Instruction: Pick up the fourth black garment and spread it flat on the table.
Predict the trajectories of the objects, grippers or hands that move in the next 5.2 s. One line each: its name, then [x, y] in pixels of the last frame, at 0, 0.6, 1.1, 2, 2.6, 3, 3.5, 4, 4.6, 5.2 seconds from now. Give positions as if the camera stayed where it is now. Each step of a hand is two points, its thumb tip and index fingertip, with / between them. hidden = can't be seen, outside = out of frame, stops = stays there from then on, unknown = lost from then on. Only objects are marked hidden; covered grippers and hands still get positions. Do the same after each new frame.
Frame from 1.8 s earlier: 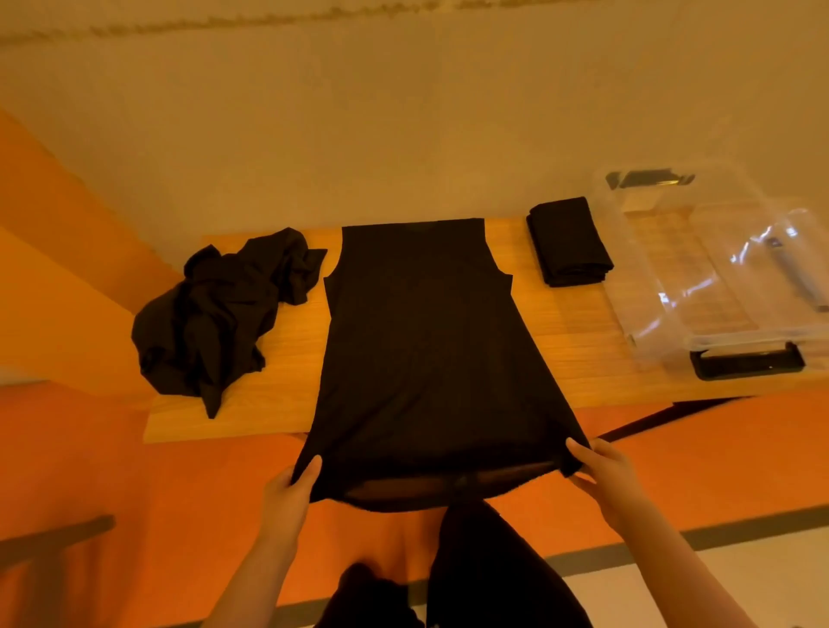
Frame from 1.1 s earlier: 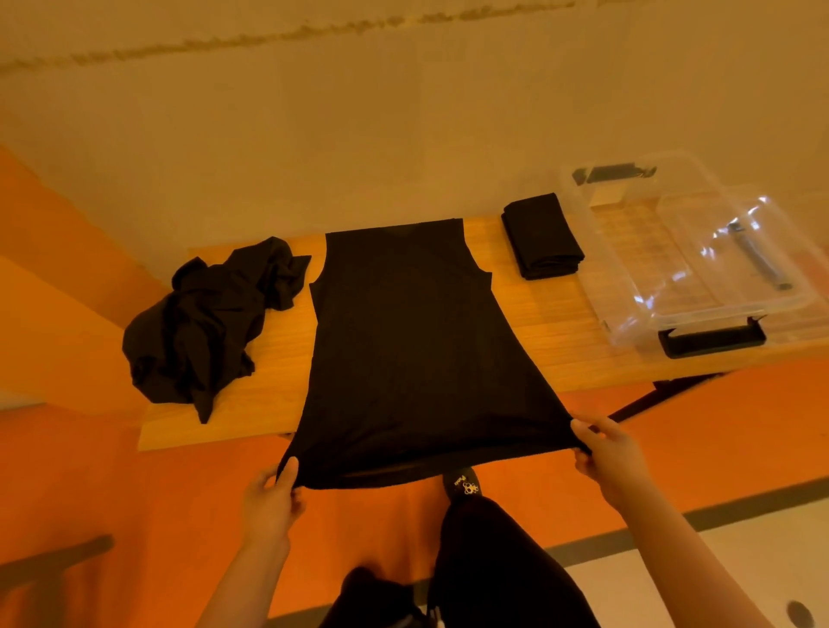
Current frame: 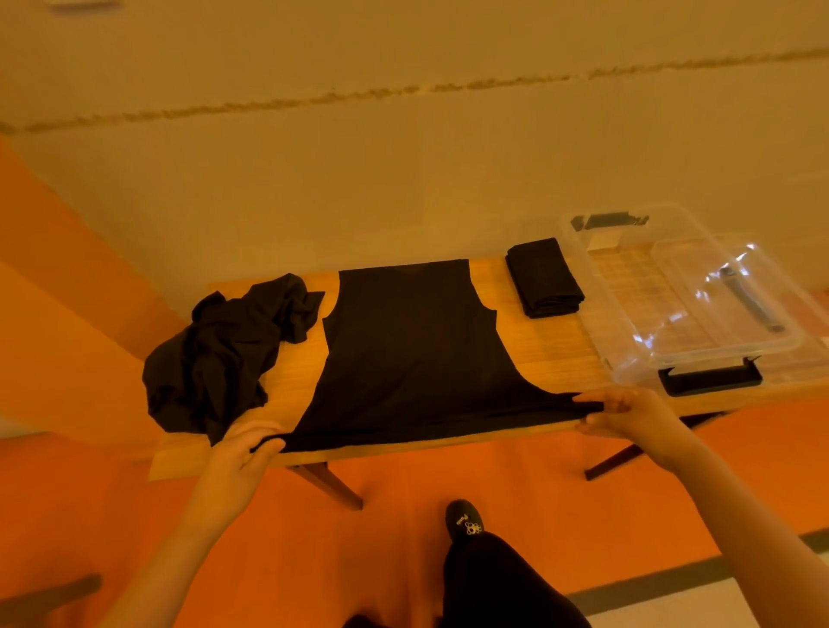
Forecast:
black sleeveless top: [414, 363] [421, 370] [423, 408] [424, 328] [420, 325] [416, 327] [418, 330] [419, 328] [416, 325] [418, 333]
left hand: [280, 437]/[294, 431] [280, 419]/[294, 430] [274, 464]/[288, 481] [293, 267]/[296, 265] [383, 327]/[371, 324] [357, 367]/[339, 359] [325, 394]/[325, 395] [336, 387]/[333, 388] [345, 382]/[350, 374] [318, 390]/[330, 393]
right hand: [582, 421]/[573, 400] [600, 355]/[587, 378] [613, 411]/[609, 428] [538, 249]/[536, 268] [448, 307]/[455, 296] [461, 333]/[463, 320] [514, 391]/[519, 387] [513, 371]/[510, 372] [500, 362]/[502, 370] [523, 376]/[519, 375]

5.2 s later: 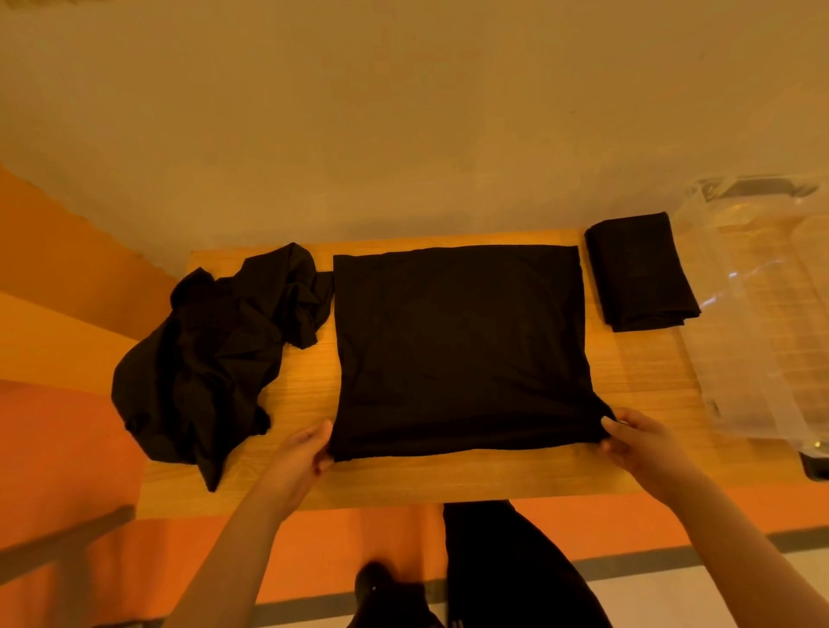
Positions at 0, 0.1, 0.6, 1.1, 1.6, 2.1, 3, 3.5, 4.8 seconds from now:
black sleeveless top: [464, 350] [462, 352] [464, 364] [465, 364] [463, 368] [463, 334] [466, 341] [468, 365] [463, 373]
left hand: [334, 422]/[348, 425] [333, 423]/[351, 425] [320, 437]/[330, 450] [373, 419]/[356, 394] [415, 321]/[409, 286] [422, 320]/[407, 286] [352, 440]/[346, 439] [338, 439]/[331, 436] [398, 392]/[372, 361]
right hand: [601, 422]/[594, 419] [603, 418]/[591, 414] [609, 427]/[614, 426] [538, 386]/[550, 358] [499, 298]/[505, 265] [497, 293]/[506, 255] [606, 407]/[605, 415] [602, 436]/[601, 442] [521, 305]/[531, 272]

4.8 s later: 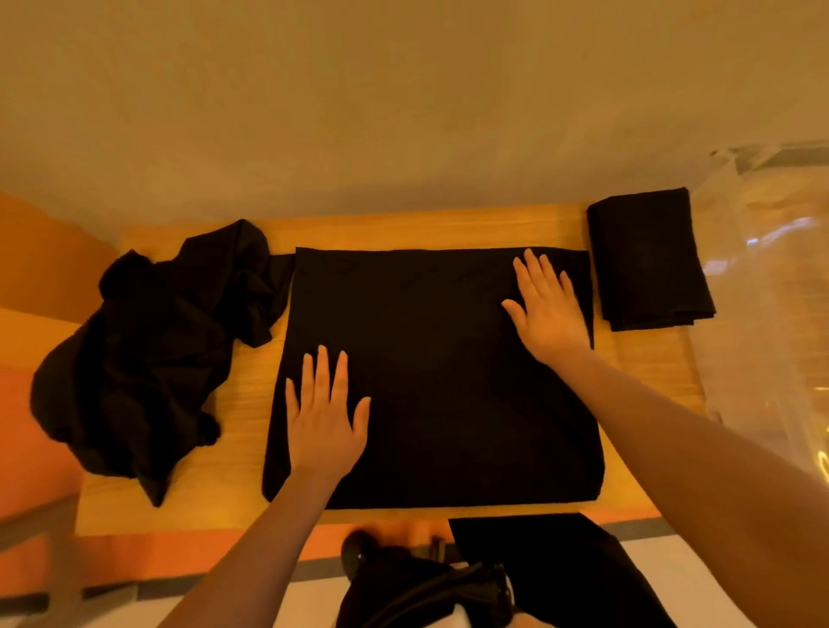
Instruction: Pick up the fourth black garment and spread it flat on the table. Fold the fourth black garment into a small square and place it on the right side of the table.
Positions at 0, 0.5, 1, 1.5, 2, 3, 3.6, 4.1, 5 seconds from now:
black sleeveless top: [438, 375] [439, 367] [439, 351] [437, 364] [442, 385] [451, 395] [448, 372] [442, 359] [450, 399]
left hand: [363, 397]/[337, 360] [378, 301]/[370, 263] [385, 371]/[373, 327] [355, 441]/[349, 402] [314, 525]/[299, 476] [366, 396]/[347, 343] [344, 327]/[329, 289] [351, 289]/[333, 253] [309, 524]/[323, 488]
right hand: [507, 297]/[522, 257] [480, 299]/[498, 259] [484, 384]/[488, 336] [569, 460]/[575, 411] [559, 502]/[572, 452] [527, 395]/[547, 347] [503, 266]/[515, 226] [503, 249]/[516, 208] [577, 517]/[575, 461]

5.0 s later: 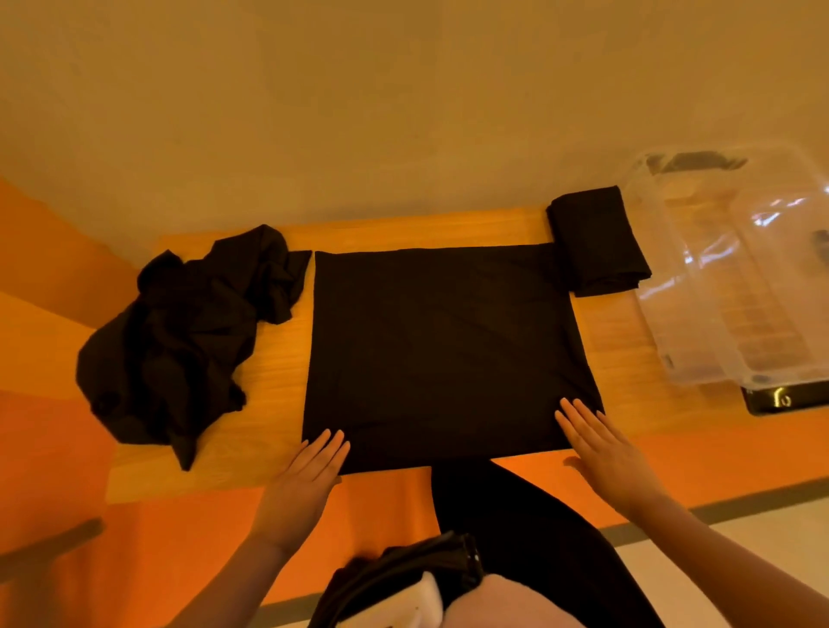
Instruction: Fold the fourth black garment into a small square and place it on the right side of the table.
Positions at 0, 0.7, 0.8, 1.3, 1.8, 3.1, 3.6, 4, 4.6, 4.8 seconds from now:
black sleeveless top: [447, 355] [457, 343] [457, 327] [476, 361] [442, 405] [435, 305] [444, 357] [445, 363] [445, 343] [445, 324]
left hand: [329, 472]/[339, 445] [284, 346]/[294, 340] [260, 287]/[268, 283] [13, 137]/[20, 159] [165, 238]/[180, 251] [360, 374]/[337, 352] [391, 477]/[368, 431] [306, 515]/[355, 454] [336, 365]/[345, 369] [333, 295]/[339, 302]
right hand: [563, 445]/[557, 402] [633, 345]/[615, 338] [664, 299]/[647, 305] outside [756, 226]/[719, 232] [507, 344]/[507, 322] [512, 458]/[515, 399] [567, 474]/[524, 422] [551, 353]/[540, 354] [540, 292]/[531, 295]

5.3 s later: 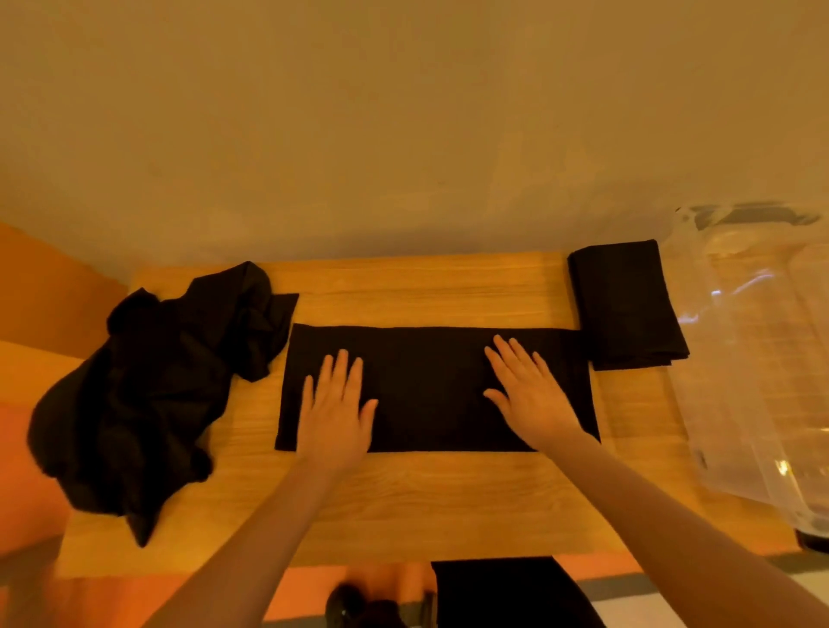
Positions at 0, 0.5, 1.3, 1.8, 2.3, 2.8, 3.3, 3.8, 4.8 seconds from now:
black sleeveless top: [438, 388] [436, 403] [444, 400] [445, 411] [432, 392] [427, 394] [431, 416] [425, 474] [426, 384]
left hand: [368, 395]/[351, 356] [344, 406]/[319, 372] [389, 379]/[345, 350] [403, 324]/[378, 285] [404, 302]/[388, 259] [413, 532]/[407, 476] [408, 574]/[433, 539] [395, 531]/[406, 544] [377, 333]/[372, 316]
right hand: [486, 384]/[489, 344] [515, 406]/[531, 370] [472, 391]/[470, 352] [456, 342]/[470, 296] [440, 307]/[450, 266] [463, 464]/[469, 427] [499, 567]/[486, 522] [501, 523]/[493, 532] [454, 334]/[458, 308]

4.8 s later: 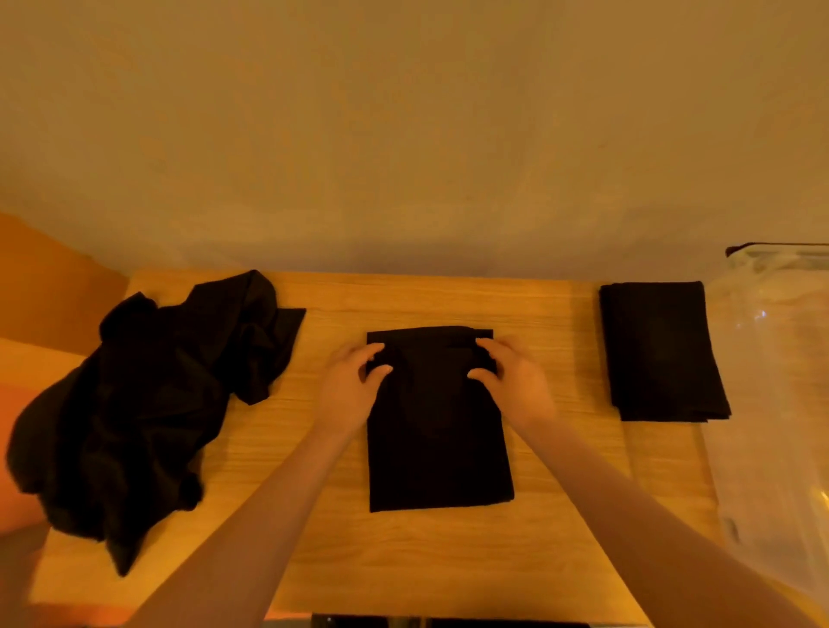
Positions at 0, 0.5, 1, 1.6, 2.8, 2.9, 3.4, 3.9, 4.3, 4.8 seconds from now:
black sleeveless top: [437, 420] [437, 415] [439, 419] [437, 417] [437, 392] [436, 393] [434, 393] [431, 387] [432, 405] [433, 460]
left hand: [388, 361]/[382, 340] [380, 340]/[379, 334] [405, 345]/[415, 346] [385, 351]/[385, 348] [378, 311]/[378, 312] [375, 311]/[372, 312] [413, 378]/[397, 334] [421, 486]/[414, 433] [384, 490]/[386, 478] [377, 489]/[386, 485]
right hand: [470, 367]/[476, 337] [479, 341]/[479, 343] [421, 363]/[403, 336] [467, 349]/[468, 343] [471, 309]/[470, 312] [468, 309]/[470, 312] [441, 362]/[449, 319] [452, 468]/[455, 415] [502, 485]/[483, 457] [495, 491]/[487, 464]

